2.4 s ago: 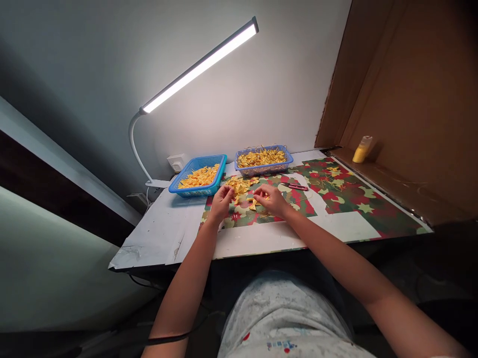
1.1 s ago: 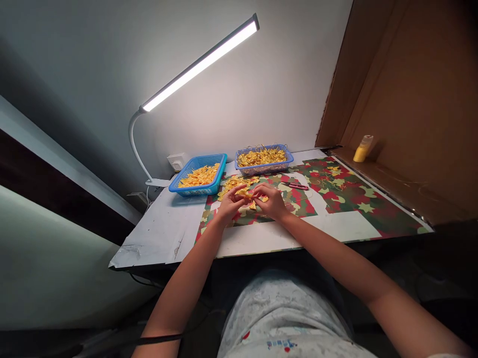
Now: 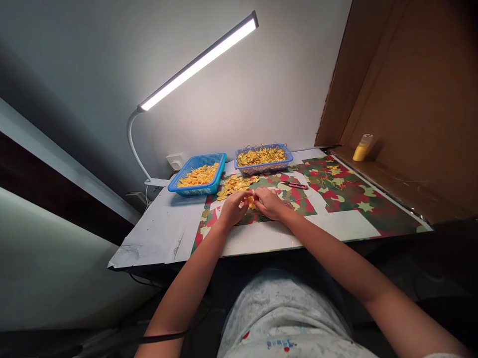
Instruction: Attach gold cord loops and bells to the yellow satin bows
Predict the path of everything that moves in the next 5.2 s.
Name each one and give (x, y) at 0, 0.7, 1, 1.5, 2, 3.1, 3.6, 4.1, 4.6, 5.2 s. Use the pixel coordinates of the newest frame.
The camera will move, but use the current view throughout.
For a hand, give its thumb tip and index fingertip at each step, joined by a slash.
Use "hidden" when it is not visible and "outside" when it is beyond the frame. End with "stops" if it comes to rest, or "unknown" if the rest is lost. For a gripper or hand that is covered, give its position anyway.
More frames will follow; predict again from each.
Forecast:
yellow satin bow: hidden hidden hidden hidden (243, 200) (250, 202) stops
left hand: (247, 201)/(253, 196) (250, 207)/(249, 208) (250, 207)/(246, 209) (249, 203)/(246, 206) (244, 203)/(244, 201) (252, 206)/(249, 206) (253, 208)/(249, 208) (254, 205)/(248, 207) (252, 201)/(246, 206) (227, 199)/(226, 197)
right hand: (255, 200)/(255, 202) (257, 201)/(256, 204) (256, 202)/(258, 205) (257, 201)/(258, 204) (274, 189)/(274, 189) (257, 202)/(254, 203) (256, 205)/(257, 205) (252, 205)/(259, 207) (253, 202)/(258, 204) (260, 192)/(263, 195)

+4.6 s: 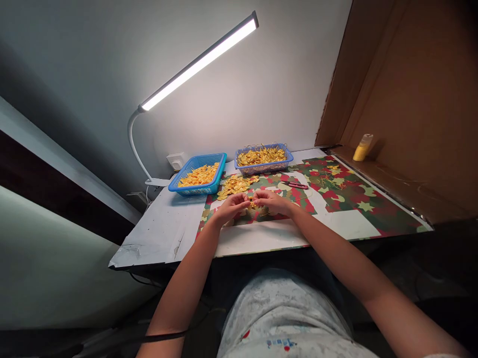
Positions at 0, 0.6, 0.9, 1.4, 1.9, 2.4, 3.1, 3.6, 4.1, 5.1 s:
yellow satin bow: hidden (223, 196) (222, 194) (238, 197) (249, 202) stops
left hand: (252, 201)/(246, 205) (227, 199)/(226, 197) (223, 195)/(224, 197) (241, 190)/(237, 194) (248, 198)/(246, 197) (249, 204)/(249, 203) (248, 206)/(249, 209) (252, 203)/(246, 209) (248, 199)/(245, 200) (227, 199)/(226, 194)
right hand: (253, 202)/(258, 204) (260, 192)/(263, 195) (259, 193)/(263, 196) (250, 200)/(249, 194) (252, 203)/(252, 207) (257, 203)/(254, 204) (257, 203)/(256, 205) (255, 202)/(256, 205) (258, 202)/(258, 205) (259, 201)/(257, 201)

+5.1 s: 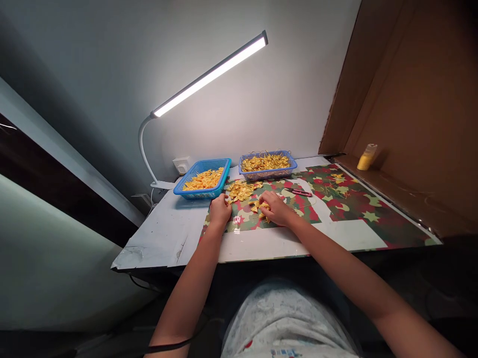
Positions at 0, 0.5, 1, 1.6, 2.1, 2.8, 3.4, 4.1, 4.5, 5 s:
yellow satin bow: (228, 200) (251, 199) (253, 203) (255, 205) (256, 207) (255, 207) (255, 208) (254, 209) hidden hidden
left hand: (231, 204)/(230, 199) (254, 203)/(250, 195) (254, 205)/(254, 202) (252, 205)/(255, 204) (252, 206)/(255, 207) (253, 211)/(253, 211) (252, 208)/(249, 211) (242, 202)/(245, 198) (238, 204)/(242, 203) (244, 197)/(239, 194)

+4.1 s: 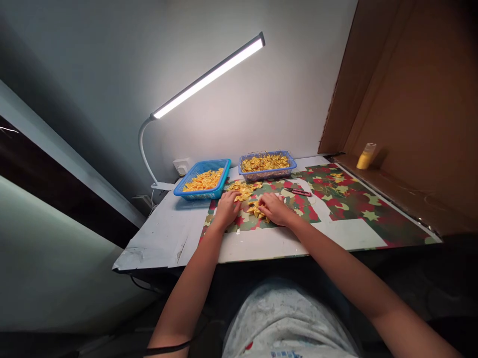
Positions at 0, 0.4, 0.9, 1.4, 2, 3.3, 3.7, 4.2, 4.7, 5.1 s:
yellow satin bow: (238, 198) (238, 199) (243, 199) (254, 200) (255, 200) (256, 206) stops
left hand: (242, 203)/(245, 198) (238, 204)/(242, 203) (244, 197)/(239, 194) (253, 203)/(251, 197) (254, 201)/(248, 195) (255, 211)/(253, 210) (254, 211)/(253, 212) stops

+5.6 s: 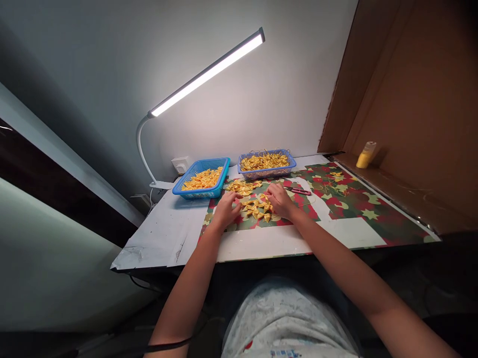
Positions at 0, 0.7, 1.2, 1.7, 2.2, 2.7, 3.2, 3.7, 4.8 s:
yellow satin bow: hidden (241, 203) (241, 201) (253, 203) (254, 207) (254, 208) (253, 208) (253, 209) hidden
yellow satin bow: hidden hidden hidden hidden hidden hidden hidden (231, 197) (250, 200)
left hand: (242, 203)/(245, 200) (243, 206)/(242, 207) (242, 202)/(241, 204) (253, 205)/(251, 199) (254, 209)/(252, 210) (253, 210)/(250, 212) (245, 201)/(244, 203) (233, 203)/(235, 201) (249, 198)/(247, 203)
right hand: (268, 196)/(268, 200) (264, 199)/(264, 200) (261, 201)/(261, 201) (258, 200)/(260, 207) (257, 209)/(256, 207) (259, 208)/(259, 211) (258, 206)/(258, 207) (259, 204)/(259, 205) (254, 204)/(253, 199)

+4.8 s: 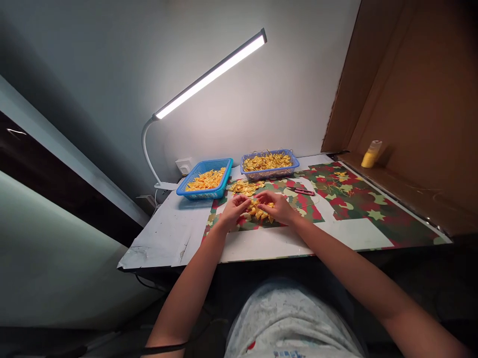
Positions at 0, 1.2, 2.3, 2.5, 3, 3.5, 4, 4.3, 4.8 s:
yellow satin bow: hidden hidden hidden hidden (245, 196) (253, 197) (255, 202) stops
left hand: (252, 198)/(250, 203) (258, 211)/(252, 212) (259, 212)/(249, 216) (257, 209)/(250, 215) (252, 204)/(251, 200) (254, 198)/(250, 192) (255, 202)/(255, 200) (259, 207)/(258, 203) (260, 209)/(255, 207)
right hand: (257, 205)/(255, 200) (259, 211)/(260, 212) (260, 208)/(261, 212) (260, 208)/(262, 211) (262, 202)/(262, 202) (258, 203)/(261, 203) stops

